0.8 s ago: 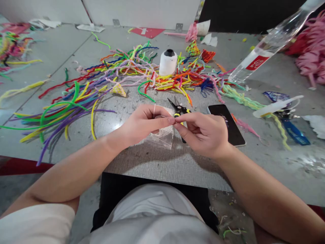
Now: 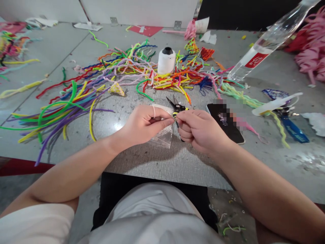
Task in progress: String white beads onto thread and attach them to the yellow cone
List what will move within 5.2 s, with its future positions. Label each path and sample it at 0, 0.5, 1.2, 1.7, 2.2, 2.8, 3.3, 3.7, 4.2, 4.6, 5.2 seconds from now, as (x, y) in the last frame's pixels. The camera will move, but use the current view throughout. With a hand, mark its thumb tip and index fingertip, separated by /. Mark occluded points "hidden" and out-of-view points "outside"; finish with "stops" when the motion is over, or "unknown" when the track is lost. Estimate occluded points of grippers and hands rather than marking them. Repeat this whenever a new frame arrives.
white thread: (154, 113) (150, 115) (149, 107) (156, 117) (153, 120) (148, 111) (140, 112) (139, 113) (137, 113) (138, 113) (138, 116)
left hand: (175, 122)/(174, 127) (170, 121)/(171, 121) (171, 113)/(168, 117) (173, 127)/(178, 122) (172, 129)/(176, 131) (172, 120)/(172, 121) (173, 120)/(173, 120) (174, 124)/(172, 122) (172, 121)/(170, 120) (171, 121)/(170, 121) (173, 125)/(174, 125)
right hand: (175, 116)/(184, 126) (183, 112)/(194, 115) (189, 98)/(189, 105) (210, 90)/(176, 106) (203, 95)/(177, 101) (172, 114)/(173, 118) (171, 119)/(172, 121) (170, 121)/(172, 122) stops

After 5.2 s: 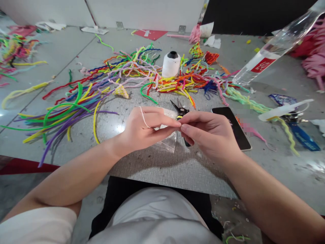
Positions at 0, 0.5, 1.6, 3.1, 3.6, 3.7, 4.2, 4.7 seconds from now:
white thread: (144, 120) (147, 123) (149, 118) (140, 111) (144, 116) (147, 116) (158, 125) (157, 117)
left hand: (180, 130)/(181, 130) (182, 132)/(180, 130) (185, 137)/(179, 133) (176, 124)/(166, 130) (167, 132)/(148, 139) (172, 137)/(152, 141) (181, 154)/(160, 145) (183, 131)/(170, 130)
right hand: (175, 128)/(178, 125) (174, 131)/(179, 130) (176, 131)/(178, 130) (183, 121)/(185, 125) (184, 127)/(186, 131) (183, 128)/(185, 131) (182, 128)/(184, 131) (181, 131)/(182, 134)

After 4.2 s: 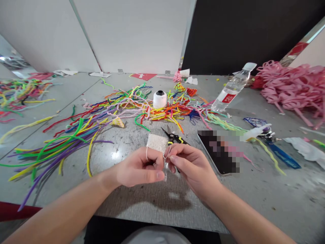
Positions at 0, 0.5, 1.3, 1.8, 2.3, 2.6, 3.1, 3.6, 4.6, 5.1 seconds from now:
white thread: (147, 155) (147, 148) (145, 147) (144, 151) (142, 152) stops
left hand: (167, 184)/(150, 175) (168, 161)/(159, 159) (172, 160)/(162, 161) (169, 164)/(164, 165) (165, 162)/(165, 167) (165, 162)/(165, 166) (165, 163)/(166, 165) (164, 161)/(167, 163) (167, 164)/(166, 168) (167, 164)/(167, 168)
right hand: (168, 157)/(171, 160) (168, 160)/(169, 163) (175, 152)/(176, 156) (173, 158)/(173, 161) (173, 160)/(171, 162) (173, 160)/(171, 162) (173, 161)/(172, 162) (173, 161)/(171, 163) (171, 166)/(168, 166) (170, 165)/(168, 166)

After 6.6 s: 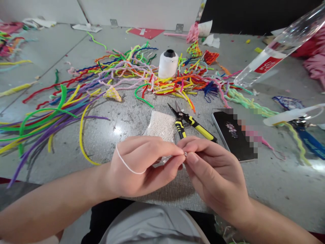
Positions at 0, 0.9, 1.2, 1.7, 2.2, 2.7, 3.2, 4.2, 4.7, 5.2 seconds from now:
left hand: (178, 160)/(181, 158) (177, 156)/(180, 157) (176, 155)/(180, 158) (175, 155)/(179, 157) (176, 157)/(181, 160) (176, 156)/(179, 157) (175, 155)/(178, 157) (177, 153)/(181, 156) (176, 156)/(181, 157) (176, 157)/(182, 161)
right hand: (184, 156)/(186, 153) (182, 152)/(183, 155) (181, 154)/(182, 157) (180, 154)/(180, 158) (183, 155)/(182, 159) (181, 156)/(181, 158) (182, 154)/(181, 158) (184, 156)/(183, 159) (186, 157)/(185, 161) (187, 157)/(184, 163)

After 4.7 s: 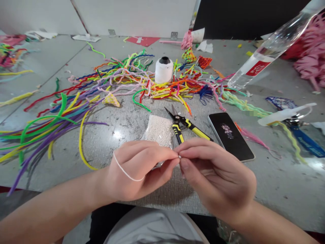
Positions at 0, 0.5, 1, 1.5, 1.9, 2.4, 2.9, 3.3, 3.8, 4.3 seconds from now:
small white bead: (180, 157) (179, 159) (181, 161) (182, 163) (182, 162) (183, 162) (183, 161) stops
left hand: (171, 158)/(175, 160) (171, 160)/(176, 163) (172, 161)/(176, 164) (174, 164)/(176, 168) (172, 162)/(176, 167) (174, 163)/(177, 165) (175, 163)/(176, 165) (173, 162)/(177, 166) (173, 160)/(175, 164) (171, 161)/(178, 168)

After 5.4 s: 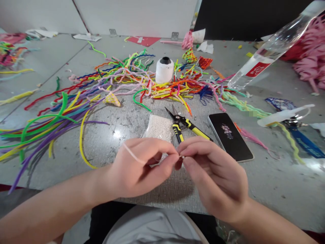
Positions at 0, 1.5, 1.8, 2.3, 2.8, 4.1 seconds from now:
white thread: (135, 157) (155, 135) stops
left hand: (175, 156)/(176, 162) (174, 142)/(172, 149) (177, 150)/(173, 153) (176, 149)/(171, 153) (176, 150)/(170, 150) (176, 151)/(171, 155)
right hand: (182, 160)/(180, 163) (179, 143)/(177, 150) (180, 139)/(187, 158) (177, 142)/(177, 149) (175, 149)/(177, 146) (175, 145)/(176, 154)

